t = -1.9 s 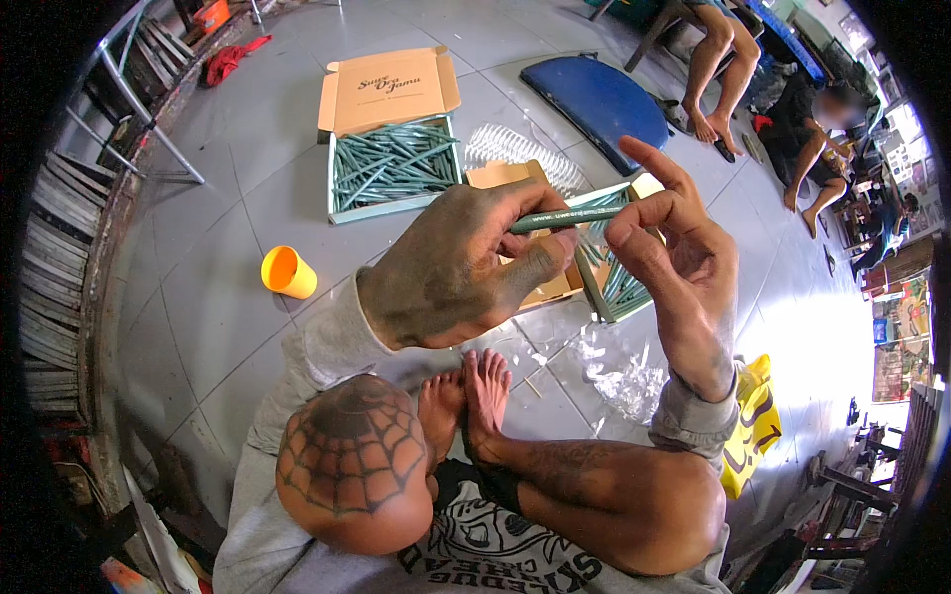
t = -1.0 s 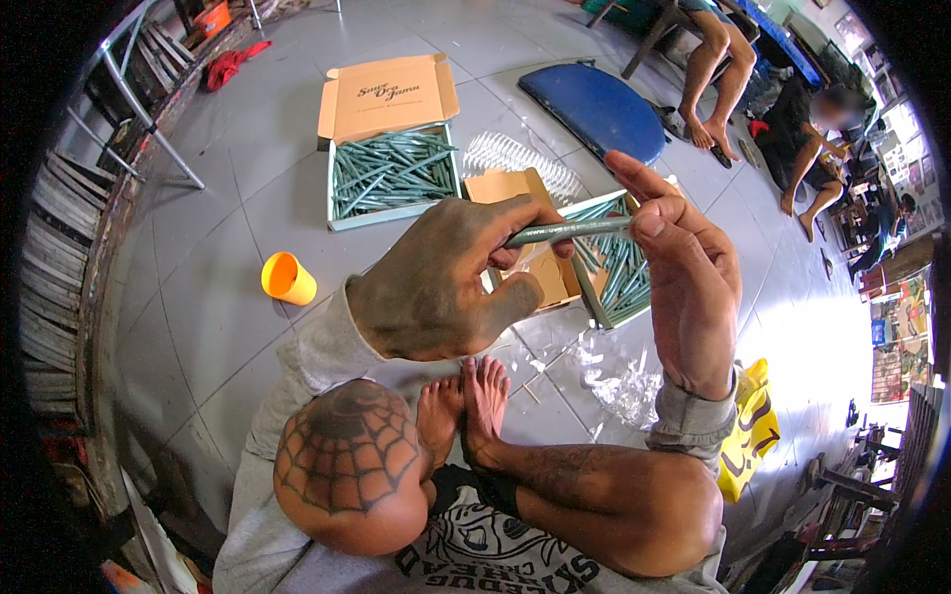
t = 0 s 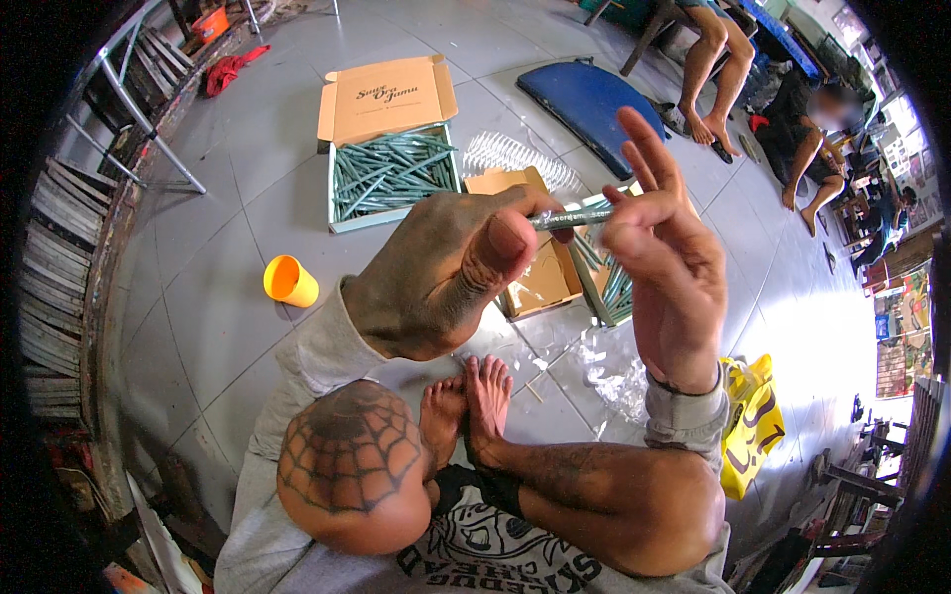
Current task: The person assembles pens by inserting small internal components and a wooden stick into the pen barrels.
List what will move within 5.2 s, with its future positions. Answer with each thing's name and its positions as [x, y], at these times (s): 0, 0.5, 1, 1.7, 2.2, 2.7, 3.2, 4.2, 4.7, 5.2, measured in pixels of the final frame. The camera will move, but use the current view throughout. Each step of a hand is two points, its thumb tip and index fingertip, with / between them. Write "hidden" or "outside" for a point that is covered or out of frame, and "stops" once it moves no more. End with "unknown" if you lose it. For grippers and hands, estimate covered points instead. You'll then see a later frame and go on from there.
teal pen with white lettering: [565, 218] [563, 223] [554, 208] [598, 208] [580, 228] [571, 227] [569, 228] [584, 120] [615, 158] [623, 190]
left hand: [507, 234]/[543, 221] [517, 207]/[538, 226] [516, 210]/[528, 211] [553, 233]/[579, 209] [546, 242]/[568, 219] [536, 238]/[557, 220] [532, 237]/[555, 216] [546, 252]/[529, 181] [556, 267]/[549, 223] [544, 264]/[540, 235]
right hand: [617, 242]/[611, 226] [637, 223]/[610, 225] [593, 246]/[609, 220] [602, 223]/[617, 213] [594, 223]/[611, 216] [593, 235]/[602, 218] [588, 232]/[592, 222] [603, 234]/[608, 223] [601, 249]/[610, 233] [597, 249]/[599, 234]

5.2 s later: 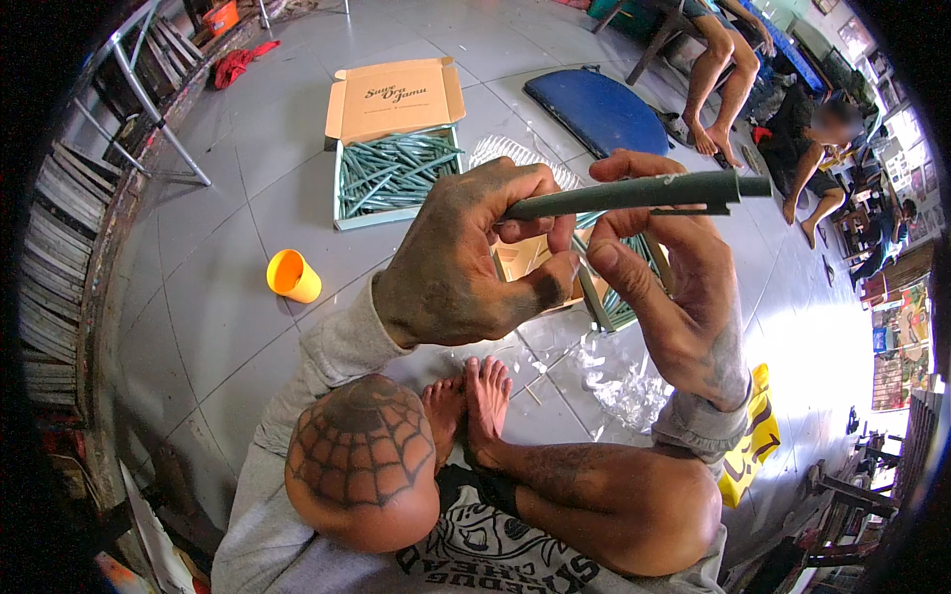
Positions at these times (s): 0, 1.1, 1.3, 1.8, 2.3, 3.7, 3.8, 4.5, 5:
teal pen with white lettering: [632, 195] [440, 76] [487, 74] [597, 260] [593, 260] [469, 169] [466, 176] [461, 189] [459, 190]
left hand: [552, 264]/[550, 235] [556, 181]/[489, 205] [521, 162]/[487, 206] [575, 277]/[582, 276] [577, 275]/[589, 273] [495, 190]/[513, 167] [490, 193]/[508, 170] [476, 207]/[513, 189] [483, 210]/[504, 188]
right hand: [606, 250]/[607, 237] [588, 196]/[568, 181] [607, 195]/[590, 183] [674, 271]/[666, 262] [650, 255]/[648, 245] [606, 197]/[581, 192] [598, 206]/[576, 198] [584, 218]/[567, 220] [569, 226]/[562, 225]

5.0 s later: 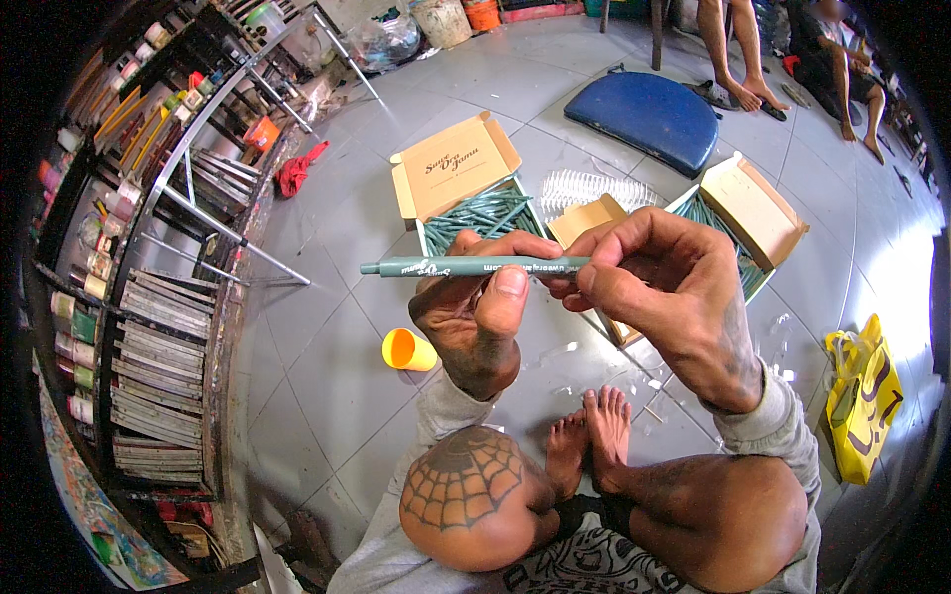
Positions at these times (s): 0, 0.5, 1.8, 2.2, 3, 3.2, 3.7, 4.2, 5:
teal pen with white lettering: [493, 267] [486, 255] [500, 246] [513, 250] [473, 293] [454, 334] [446, 340] [441, 342] [416, 349]
left hand: [513, 281]/[537, 249] [511, 270]/[538, 258] [538, 275]/[560, 266] [541, 277]/[560, 270] [480, 307]/[509, 317] [457, 354]/[490, 368] [455, 372]/[478, 380] [451, 378]/[476, 384] [436, 386]/[456, 382]
right hand: [592, 270]/[593, 267] [585, 291]/[583, 289] [585, 294]/[588, 296] [587, 299]/[591, 297] [563, 371]/[571, 349] [531, 411]/[533, 382] [507, 429]/[506, 404] [499, 411]/[497, 400] [488, 402]/[492, 397]

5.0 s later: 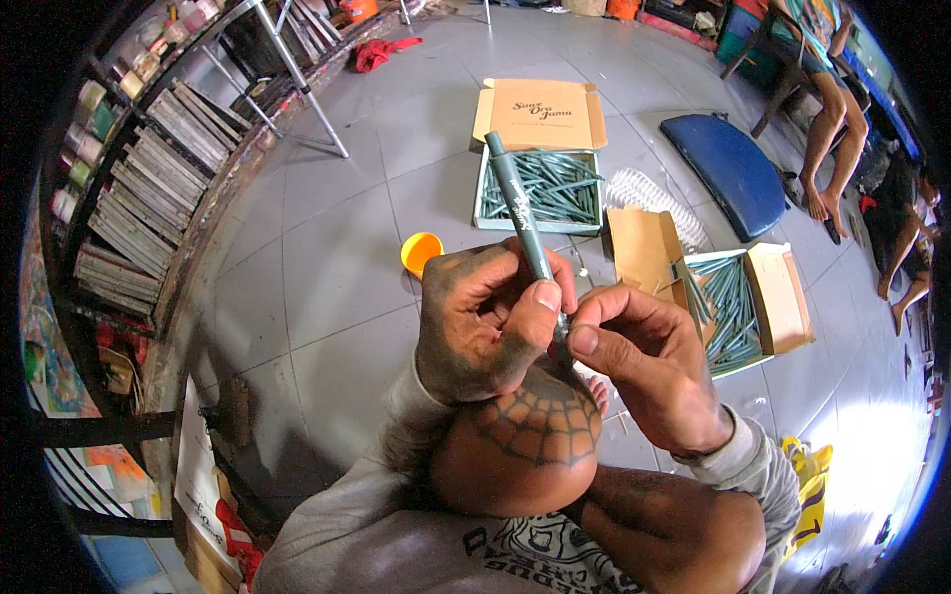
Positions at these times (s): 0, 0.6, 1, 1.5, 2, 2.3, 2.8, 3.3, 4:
teal pen with white lettering: [532, 245] [545, 243] [541, 244] [531, 242] [520, 254] [501, 269] [489, 279] [482, 279] [473, 292]
left hand: [551, 289]/[559, 296] [560, 295]/[564, 298] [555, 295]/[560, 297] [558, 297]/[556, 297] [563, 303]/[553, 301] [552, 315]/[547, 298] [559, 303]/[552, 270] [541, 298]/[537, 272] [532, 305]/[525, 279]
right hand: [581, 330]/[573, 329] [579, 332]/[573, 333] [579, 333]/[574, 329] [581, 329]/[577, 325] [580, 332]/[580, 326] [577, 337]/[590, 314] [596, 302]/[607, 275] [587, 308]/[595, 286] [589, 313]/[587, 298]

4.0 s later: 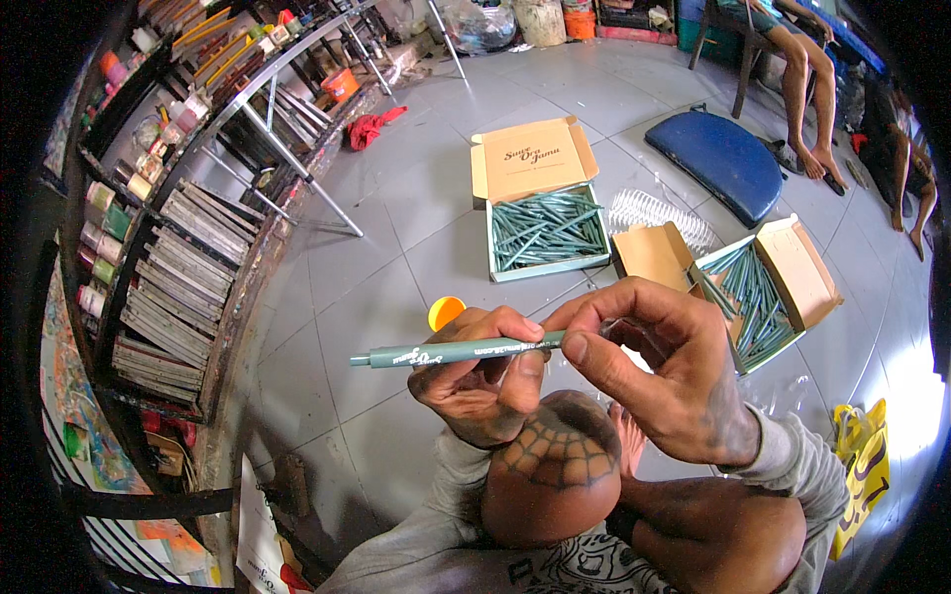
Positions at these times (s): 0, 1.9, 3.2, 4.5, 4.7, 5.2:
teal pen with white lettering: [478, 350] [480, 371] [490, 367] [535, 397] [533, 386] [511, 350]
left hand: [533, 351]/[521, 330] [544, 371]/[539, 346] [544, 364]/[533, 343] [604, 411]/[589, 347] [600, 398]/[589, 352] [564, 358]/[563, 335]
right hand: [577, 349]/[576, 336] [585, 367]/[587, 346] [586, 373]/[574, 337] [601, 377]/[613, 352] [602, 371]/[612, 351] [611, 365]/[612, 341]

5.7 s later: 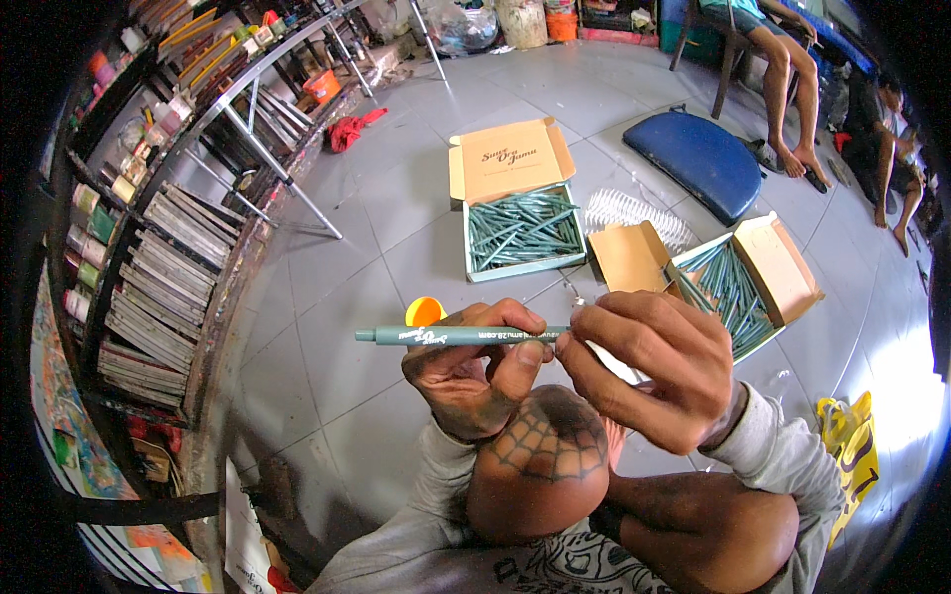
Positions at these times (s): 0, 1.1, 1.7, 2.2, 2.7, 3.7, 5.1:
teal pen with white lettering: [478, 336] [479, 336] [486, 339] [486, 354] [489, 350] [489, 352] [481, 322]
left hand: [533, 343]/[528, 323] [530, 349]/[528, 328] [540, 338]/[541, 309] [542, 345]/[543, 315] [545, 343]/[546, 314] [541, 348]/[545, 318] [534, 335]/[541, 309]
right hand: [610, 379]/[589, 338] [600, 367]/[599, 330] [610, 372]/[595, 323] [587, 336]/[583, 317] [591, 317]/[584, 316] [592, 321]/[590, 323] [594, 346]/[582, 319]

